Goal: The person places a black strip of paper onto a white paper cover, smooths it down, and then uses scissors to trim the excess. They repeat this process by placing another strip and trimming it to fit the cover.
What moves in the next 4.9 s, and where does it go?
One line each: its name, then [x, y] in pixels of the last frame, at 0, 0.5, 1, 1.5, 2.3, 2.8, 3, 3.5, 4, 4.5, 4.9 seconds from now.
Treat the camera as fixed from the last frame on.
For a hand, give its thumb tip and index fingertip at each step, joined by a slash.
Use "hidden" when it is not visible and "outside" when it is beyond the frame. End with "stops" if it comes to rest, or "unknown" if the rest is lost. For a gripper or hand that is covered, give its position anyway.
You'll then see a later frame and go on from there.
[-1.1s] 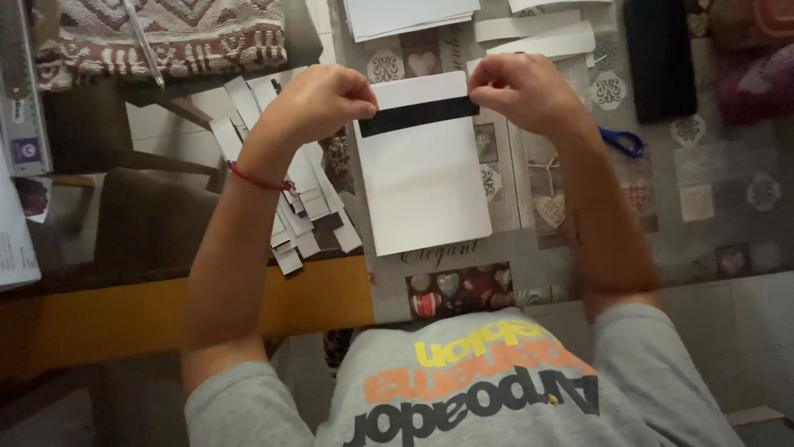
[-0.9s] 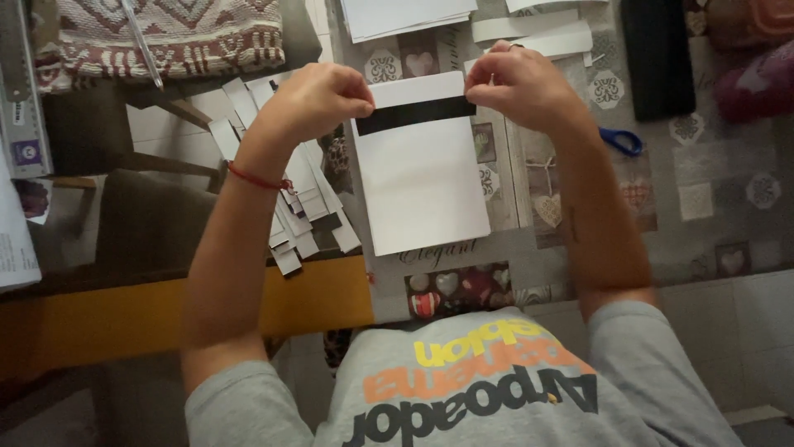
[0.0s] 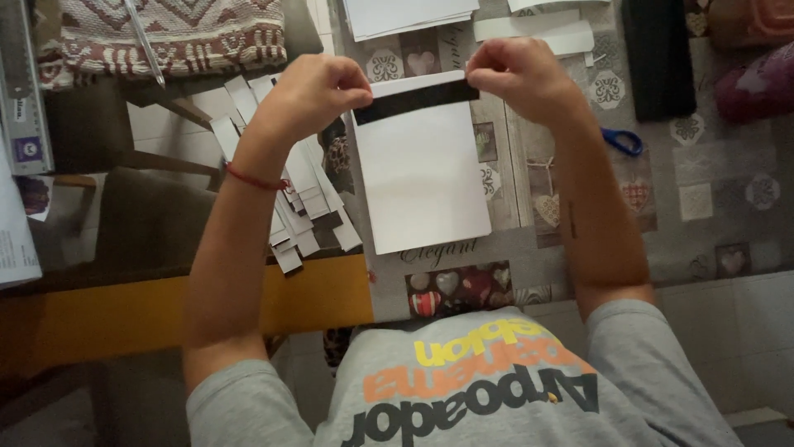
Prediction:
left hand: [371, 97]/[369, 97] [367, 90]/[365, 95] [356, 102]/[356, 114] [356, 107]/[351, 118] [357, 108]/[352, 120] [356, 109]/[345, 112] [356, 109]/[345, 113] [351, 111]/[344, 110] [353, 109]/[348, 119] [353, 108]/[348, 115] [349, 110]/[346, 109]
right hand: [474, 81]/[471, 86] [474, 73]/[474, 74] [467, 92]/[467, 103] stops

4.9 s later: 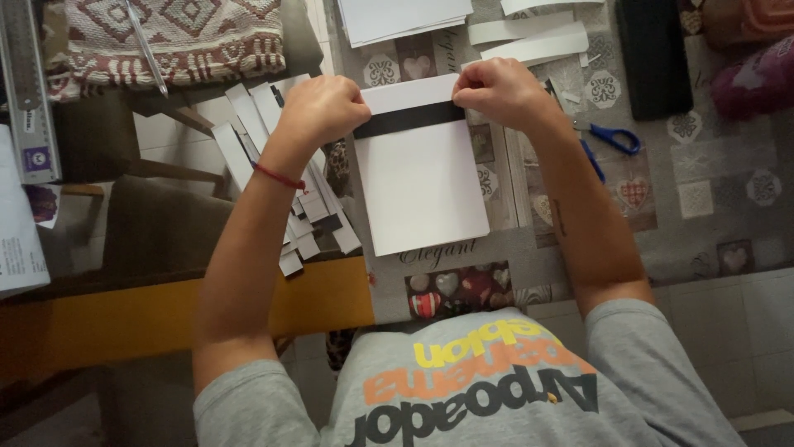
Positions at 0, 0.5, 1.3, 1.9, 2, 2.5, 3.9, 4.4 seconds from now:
left hand: [345, 116]/[342, 114] [348, 114]/[346, 124] [350, 114]/[347, 124] [347, 116]/[345, 124] [349, 115]/[346, 126] [375, 120]/[336, 112] [410, 173]/[356, 118] [399, 175]/[370, 121]
right hand: [460, 97]/[457, 108] [463, 97]/[460, 108] [458, 97]/[458, 103] [452, 104]/[458, 102] [454, 104]/[461, 101] [454, 102]/[470, 90] [421, 175]/[451, 110] [438, 169]/[452, 100]

